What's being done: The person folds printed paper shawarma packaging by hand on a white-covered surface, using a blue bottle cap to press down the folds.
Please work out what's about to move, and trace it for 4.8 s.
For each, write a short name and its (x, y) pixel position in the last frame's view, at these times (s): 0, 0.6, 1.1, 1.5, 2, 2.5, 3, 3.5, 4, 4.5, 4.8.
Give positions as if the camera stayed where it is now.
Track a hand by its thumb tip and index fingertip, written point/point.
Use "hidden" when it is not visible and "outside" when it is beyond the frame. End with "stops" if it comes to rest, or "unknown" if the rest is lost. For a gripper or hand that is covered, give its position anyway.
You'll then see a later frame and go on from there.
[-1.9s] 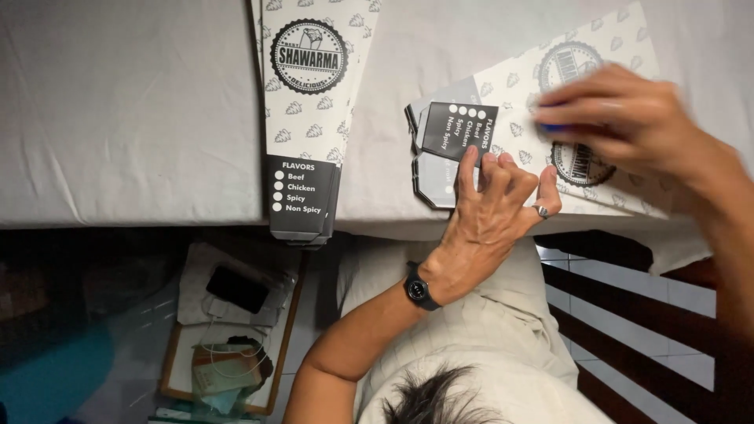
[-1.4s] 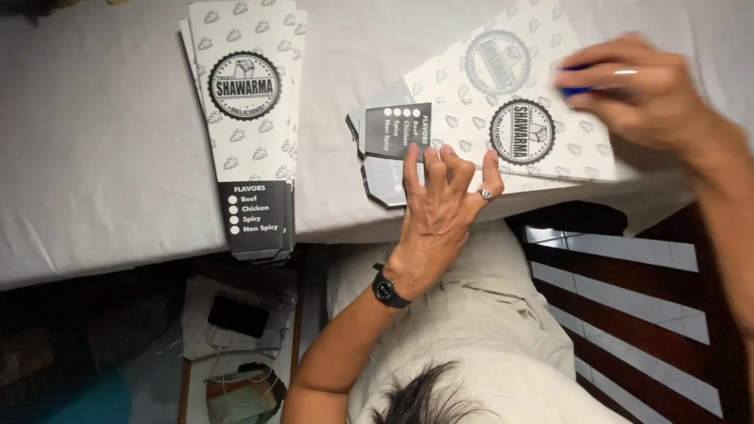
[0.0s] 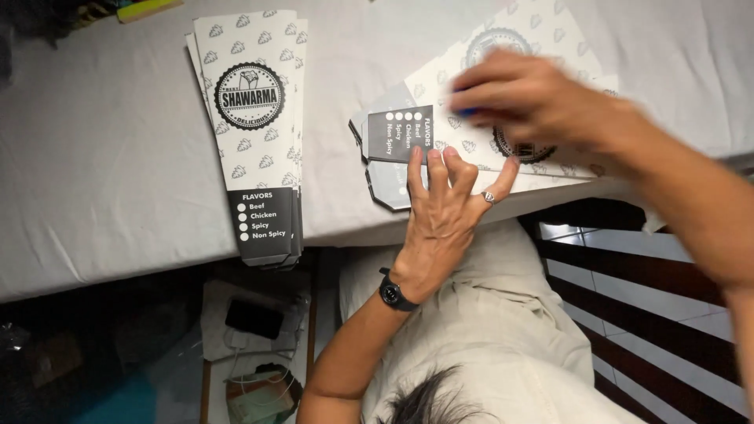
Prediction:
small blue-capped jar: (468, 106) (360, 133) (648, 88) (658, 85) (656, 86) (664, 84) (674, 82) stops
printed shawarma paper wrapper: (495, 139) (502, 142) (500, 141) (507, 137) (269, 97) (245, 134) (256, 132) stops
printed shawarma paper wrapper: (454, 73) (454, 73) (454, 73) (454, 73) (454, 73) (454, 73) (454, 73) (495, 115) (503, 115) stops
left hand: (443, 198)/(514, 162) (454, 195)/(517, 168) (516, 218)/(515, 160) (454, 163)/(511, 148) (222, 142)/(232, 122) (303, 166)/(236, 155) (351, 166)/(276, 131) (406, 205)/(384, 159) (415, 203)/(387, 173) stops
right hand: (472, 124)/(450, 110) (372, 143)/(352, 133) (636, 94)/(637, 74) (649, 91)/(656, 67) (646, 95)/(654, 66) unknown

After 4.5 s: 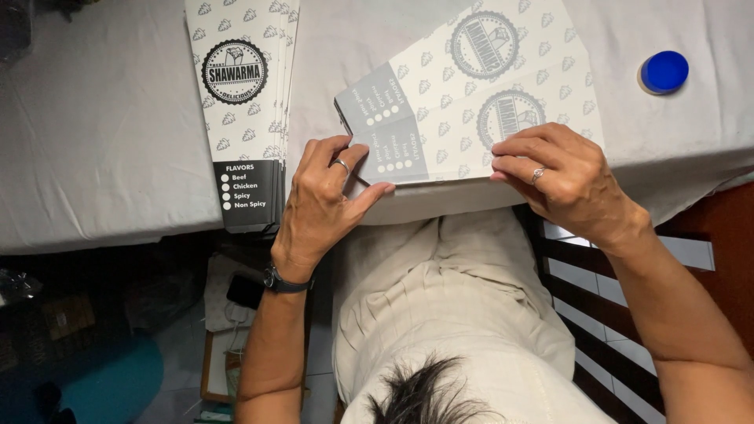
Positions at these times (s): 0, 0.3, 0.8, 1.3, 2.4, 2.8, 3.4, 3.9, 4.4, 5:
printed shawarma paper wrapper: (471, 97) (471, 100) (470, 102) (472, 101) (456, 94) (456, 91) (447, 74) (441, 63) (469, 72) (507, 73)
left hand: (391, 187)/(363, 150) (393, 189)/(362, 150) (390, 183)/(362, 153) (389, 180)/(366, 156) (380, 178)/(373, 179) (378, 167)/(371, 178) (380, 163)/(367, 175) (373, 164)/(356, 166) (410, 195)/(406, 167) (442, 214)/(447, 167)
right hand: (490, 171)/(497, 161) (490, 168)/(499, 161) (485, 171)/(499, 164) (487, 159)/(493, 161) (433, 166)/(436, 172) (435, 164)/(442, 164) (436, 163)/(437, 159) (437, 165)/(439, 159) (452, 159)/(464, 154) (490, 159)/(499, 153)

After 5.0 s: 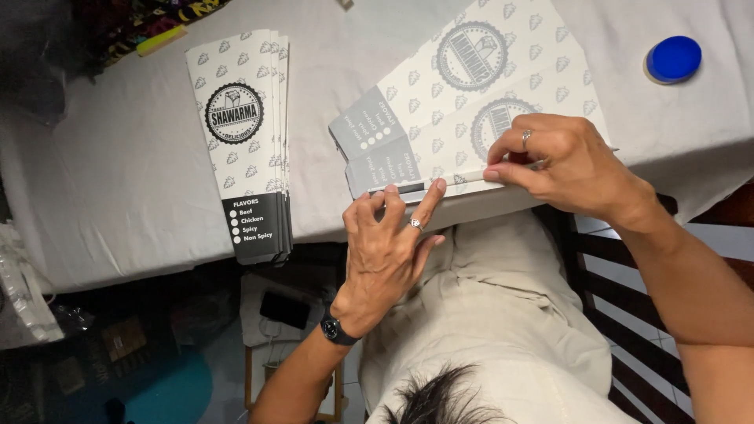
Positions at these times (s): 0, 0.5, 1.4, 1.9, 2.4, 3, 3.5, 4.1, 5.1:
small blue-capped jar: (673, 60) (673, 60) (673, 60) (673, 60) (673, 60) (497, 184) (494, 182) (488, 181) (450, 184)
left hand: (442, 230)/(440, 185) (434, 224)/(456, 179) (416, 205)/(467, 176) (382, 211)/(462, 175) (381, 208)/(463, 175) (387, 212)/(461, 174) (389, 208)/(461, 173) (396, 211)/(460, 174) (440, 216)/(407, 182)
right hand: (486, 171)/(494, 164) (487, 170)/(509, 162) (522, 157)/(529, 159) (540, 157)/(555, 156) (613, 133)/(617, 124) (491, 207)/(484, 182) (490, 197)/(491, 175) (482, 196)/(480, 173) (440, 207)/(436, 168)

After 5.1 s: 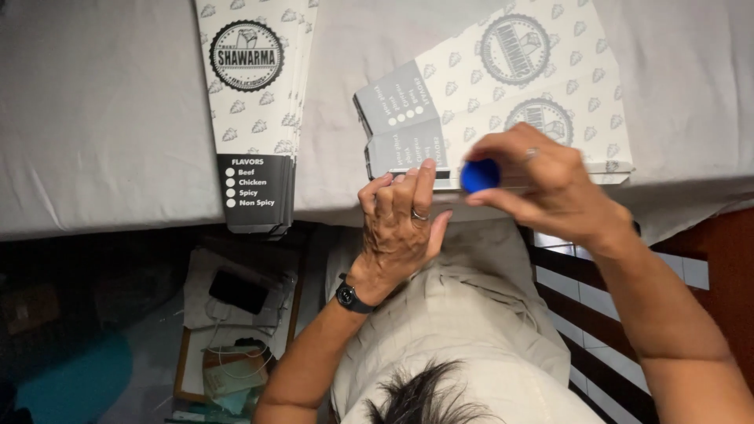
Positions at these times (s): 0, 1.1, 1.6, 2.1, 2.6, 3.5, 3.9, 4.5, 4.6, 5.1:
small blue-capped jar: (479, 177) (388, 171) (396, 166) (334, 154) stops
printed shawarma paper wrapper: (497, 101) (495, 102) (496, 100) (497, 106) (502, 110) (566, 29) (490, 92) (490, 104) (488, 102) (503, 127)
left hand: (446, 211)/(430, 169) (405, 176)/(393, 161) (415, 178)/(407, 165) (382, 170)/(394, 186) (383, 167)/(380, 207) (454, 200)/(453, 186) (466, 191)/(450, 156) (471, 194)/(447, 156) (471, 194)/(446, 156) (460, 195)/(447, 162)
right hand: (465, 199)/(469, 158) (491, 183)/(492, 173) (492, 183)/(493, 173) (487, 193)/(494, 175) (490, 173)/(496, 169) (599, 93)/(599, 95) (476, 150)/(482, 162) (464, 25)/(470, 22) (475, 26)/(484, 21) (455, 162)/(465, 160)

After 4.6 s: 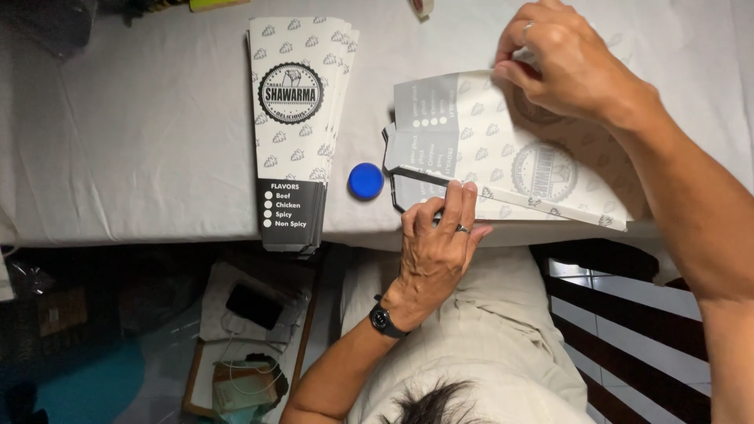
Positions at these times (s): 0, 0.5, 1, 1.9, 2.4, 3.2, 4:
printed shawarma paper wrapper: (509, 139) (523, 164) (521, 165) (524, 165) (527, 168) (524, 168) (530, 163)
left hand: (491, 222)/(469, 187) (481, 224)/(469, 193) (443, 181)/(444, 177) (431, 170)/(441, 183) (440, 169)/(452, 178) (451, 184)/(479, 180) (474, 217)/(481, 187)
right hand: (498, 71)/(507, 66) (478, 193)/(487, 192) (482, 190)/(488, 192) (575, 212)/(578, 205) (578, 208)/(585, 206) (596, 208)/(585, 207) (405, 202)/(398, 181)

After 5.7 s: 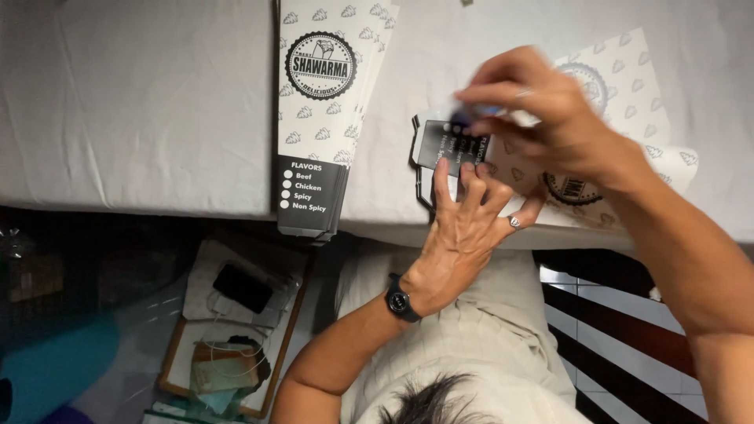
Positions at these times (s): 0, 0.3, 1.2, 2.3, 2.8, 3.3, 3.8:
small blue-capped jar: (471, 114) (516, 123) (423, 129) (464, 142) (611, 132) (474, 129) (645, 206)
printed shawarma paper wrapper: (554, 171) (556, 169) (568, 157) (557, 169) (545, 166) (551, 172) (546, 166)
left hand: (466, 214)/(544, 189) (461, 212)/(528, 192) (473, 208)/(547, 195) (467, 216)/(544, 191) (463, 212)/(544, 190) (462, 211)/(537, 192) (453, 202)/(547, 186)
right hand: (477, 124)/(457, 99) (518, 139)/(510, 116) (417, 147)/(416, 128) (464, 156)/(455, 136) (594, 159)/(596, 116) (464, 152)/(459, 121) (628, 212)/(654, 181)

